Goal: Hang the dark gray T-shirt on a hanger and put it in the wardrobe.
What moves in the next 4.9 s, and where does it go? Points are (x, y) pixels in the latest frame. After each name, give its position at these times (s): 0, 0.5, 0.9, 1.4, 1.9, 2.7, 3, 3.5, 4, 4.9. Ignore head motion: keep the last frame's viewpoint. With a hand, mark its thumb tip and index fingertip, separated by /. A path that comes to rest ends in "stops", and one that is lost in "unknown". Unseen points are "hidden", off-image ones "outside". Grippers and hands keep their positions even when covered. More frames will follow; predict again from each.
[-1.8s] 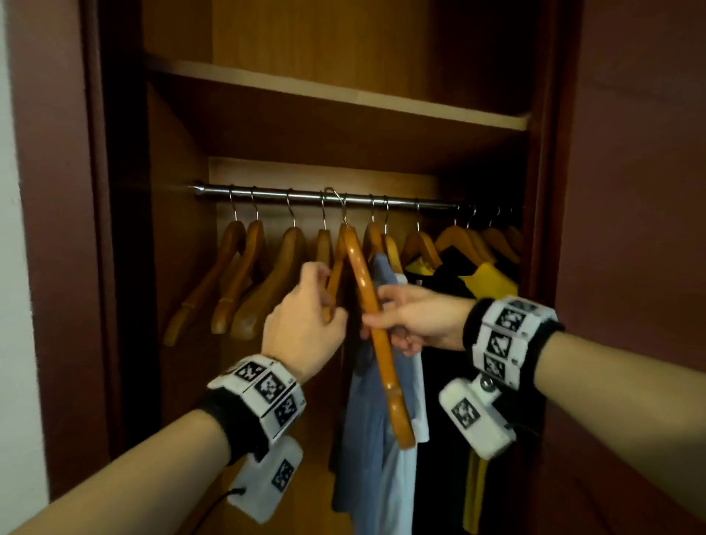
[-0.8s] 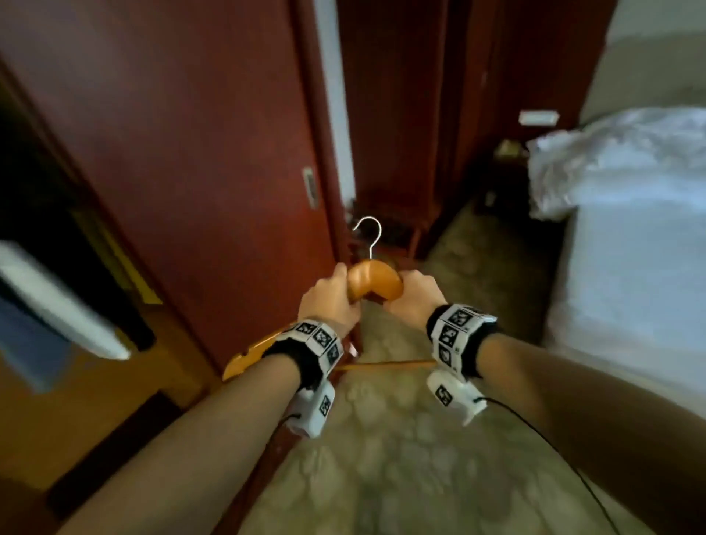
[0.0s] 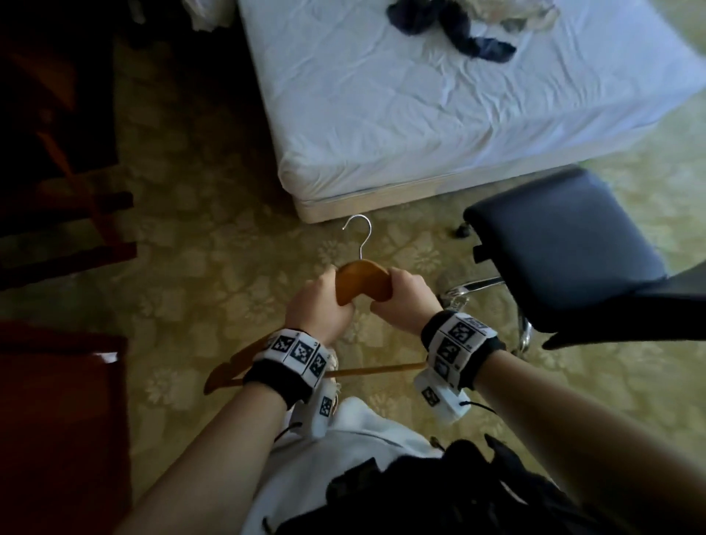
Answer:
wooden hanger: (363, 279) (425, 149) (489, 48) outside outside (513, 4) (505, 3) (500, 18) (496, 23) outside
dark gray T-shirt: (447, 22) (447, 22) (447, 22) (447, 22) (447, 22) (449, 13) (446, 17) (439, 36) (441, 37) outside
left hand: (347, 302)/(344, 288) (413, 161)/(408, 147) (469, 56)/(463, 50) outside/(479, 1) outside (464, 1)/(467, 3) (454, 19)/(462, 18) (449, 26)/(445, 17) (460, 26)/(453, 28) outside
right hand: (374, 306)/(381, 293) (426, 165)/(435, 163) (496, 69)/(495, 67) (504, 19)/(508, 15) outside outside/(513, 5) (499, 1)/(502, 3) (498, 17)/(494, 22) (489, 19)/(491, 30) outside

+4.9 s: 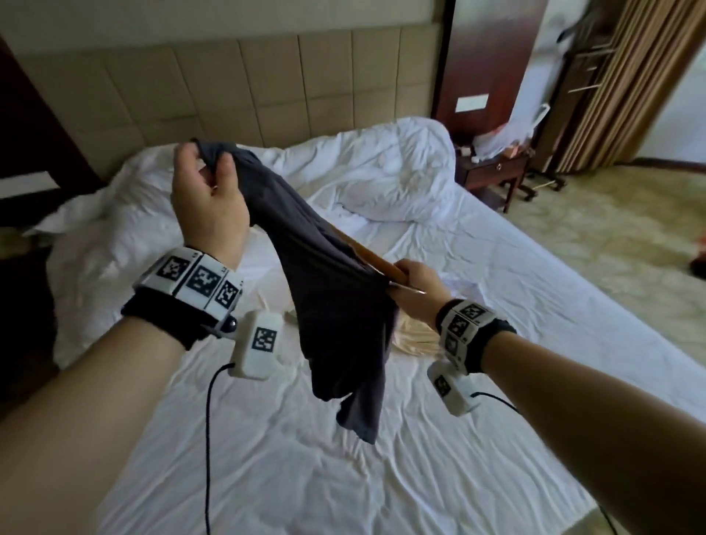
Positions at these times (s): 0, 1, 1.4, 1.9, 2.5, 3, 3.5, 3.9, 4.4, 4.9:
wooden hanger: (383, 266) (356, 109) (296, 138) (378, 157) (358, 162) (313, 160) (308, 199) (359, 179) (265, 214) (317, 211)
dark gray T-shirt: (331, 298) (271, 292) (358, 316) (335, 307) (335, 294) (312, 315) (294, 309) (290, 339) (245, 302) (262, 337)
left hand: (221, 153)/(218, 152) (135, 204)/(102, 184) (307, 205)/(304, 193) (327, 254)/(313, 252) (254, 180)/(271, 187) (290, 167)/(308, 170) (253, 150)/(265, 145) (181, 228)/(203, 232) (214, 158)/(247, 155) (126, 235)/(155, 250)
right hand: (388, 288)/(388, 286) (359, 131)/(356, 120) (297, 164)/(293, 157) (384, 175)/(376, 167) (366, 188)/(364, 185) (298, 201)/(306, 187) (296, 219)/(312, 209) (376, 201)/(368, 198) (252, 239)/(265, 223) (324, 235)/(330, 220)

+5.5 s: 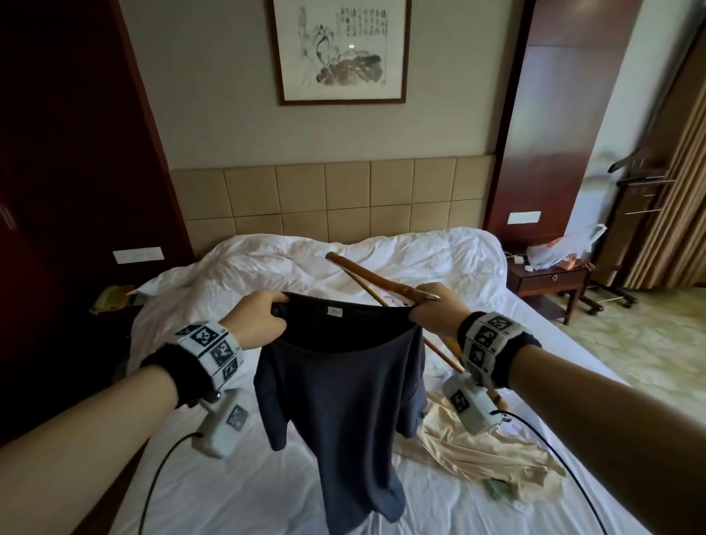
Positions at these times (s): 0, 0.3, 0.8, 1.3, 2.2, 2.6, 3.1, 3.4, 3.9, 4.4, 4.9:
wooden hanger: (410, 293) (437, 269) (395, 229) (396, 323) (307, 289) (211, 326) outside hidden hidden hidden hidden
dark gray T-shirt: (344, 397) (341, 401) (308, 415) (335, 390) (315, 447) (271, 489) outside outside hidden hidden hidden
left hand: (277, 323)/(293, 302) (310, 311)/(329, 290) (308, 299)/(318, 296) (212, 300)/(243, 286) (269, 329)/(260, 326) (180, 384)/(156, 381) outside unknown
right hand: (418, 313)/(417, 313) (425, 284)/(422, 285) (388, 257)/(366, 236) (400, 347)/(387, 356) (330, 328)/(337, 320) (292, 359)/(303, 359) outside unknown

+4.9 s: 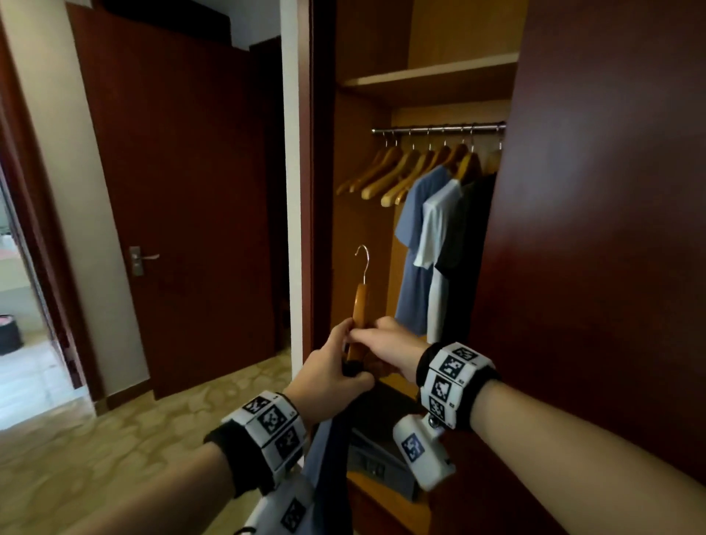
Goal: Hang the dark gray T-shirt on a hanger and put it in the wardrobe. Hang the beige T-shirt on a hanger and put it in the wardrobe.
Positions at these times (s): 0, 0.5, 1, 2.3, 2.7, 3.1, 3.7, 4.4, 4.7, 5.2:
wooden hanger: (360, 309) (354, 219) (402, 180) (423, 151) (426, 152) (404, 152) (404, 152) hidden hidden hidden
dark gray T-shirt: (329, 469) (353, 336) (404, 290) (460, 255) (454, 251) (435, 279) (435, 279) (435, 279) hidden hidden
wooden hanger: (435, 163) (435, 163) (435, 163) (425, 160) (425, 161) (422, 146) (417, 172) (474, 414) outside hidden
left hand: (373, 373)/(356, 314) (358, 250)/(358, 226) (404, 200)/(409, 188) (408, 178)/(412, 175) (407, 181)/(411, 179) (400, 175)/(404, 164) (395, 185)/(394, 161) (443, 412)/(463, 388) outside unknown
right hand: (343, 332)/(349, 335) (350, 235)/(357, 241) (406, 195)/(408, 195) (431, 158)/(430, 164) (430, 162)/(434, 165) (403, 151)/(407, 165) (387, 195)/(391, 201) (435, 418)/(464, 424) outside unknown

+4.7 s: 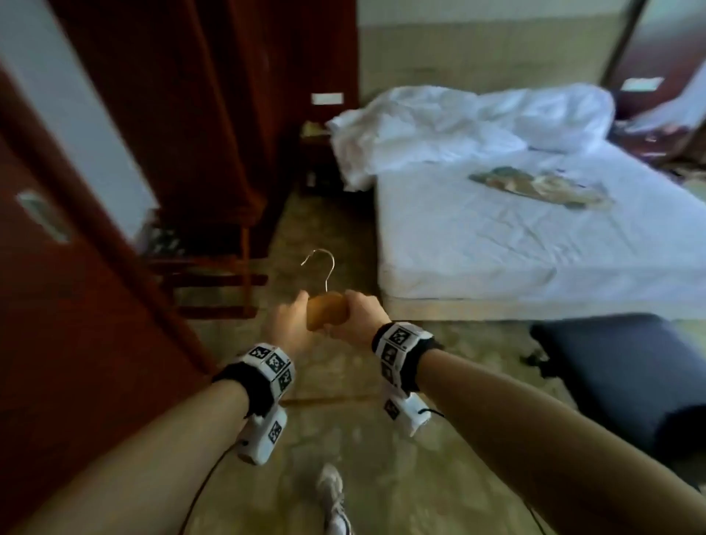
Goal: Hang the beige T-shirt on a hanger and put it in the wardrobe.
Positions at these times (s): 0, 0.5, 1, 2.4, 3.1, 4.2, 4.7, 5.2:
wooden hanger: (327, 310) (473, 264) (515, 221) (606, 158) (604, 186) (592, 193) (606, 175) (643, 99)
beige T-shirt: (552, 190) (552, 190) (552, 190) (552, 190) (557, 191) (550, 206) (561, 197) (569, 134)
left hand: (320, 323)/(313, 312) (467, 282)/(463, 270) (511, 234)/(503, 226) (577, 170)/(582, 165) (557, 203)/(555, 205) (567, 196)/(575, 197) (571, 182)/(570, 183) (585, 104)/(580, 109)
right hand: (322, 326)/(336, 307) (467, 281)/(475, 272) (508, 236)/(514, 236) (606, 159)/(601, 173) (604, 185)/(598, 200) (588, 199)/(582, 205) (603, 182)/(594, 187) (647, 98)/(637, 109)

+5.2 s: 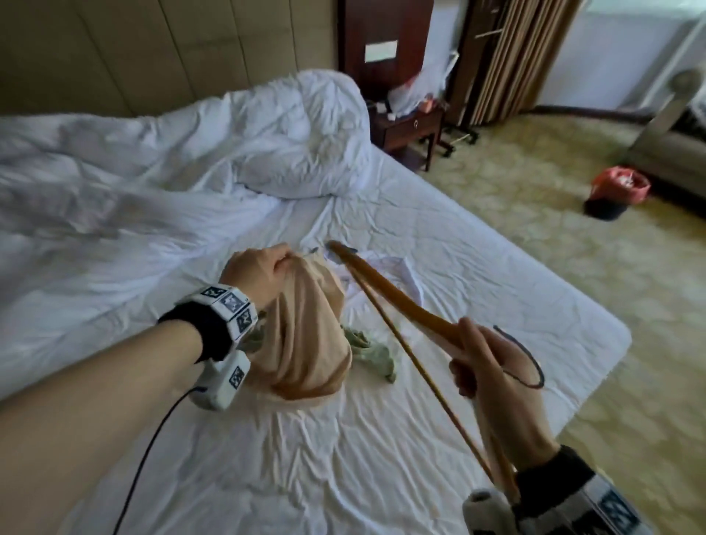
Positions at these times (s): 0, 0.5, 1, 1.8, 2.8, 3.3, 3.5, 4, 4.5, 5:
wooden hanger: (458, 336) (260, 22) (127, 169) (244, 172) hidden (151, 193) (229, 222) (284, 205) (280, 195) (81, 140)
beige T-shirt: (300, 325) (227, 338) (86, 415) (195, 374) (72, 360) (174, 355) (180, 403) (222, 388) (230, 370) (203, 416)
left hand: (298, 258)/(296, 259) (188, 112)/(213, 118) outside/(56, 165) outside outside outside outside outside outside (36, 228)/outside
right hand: (466, 323)/(444, 345) (176, 87)/outside (99, 263)/(45, 167) (242, 206)/(198, 148) unknown

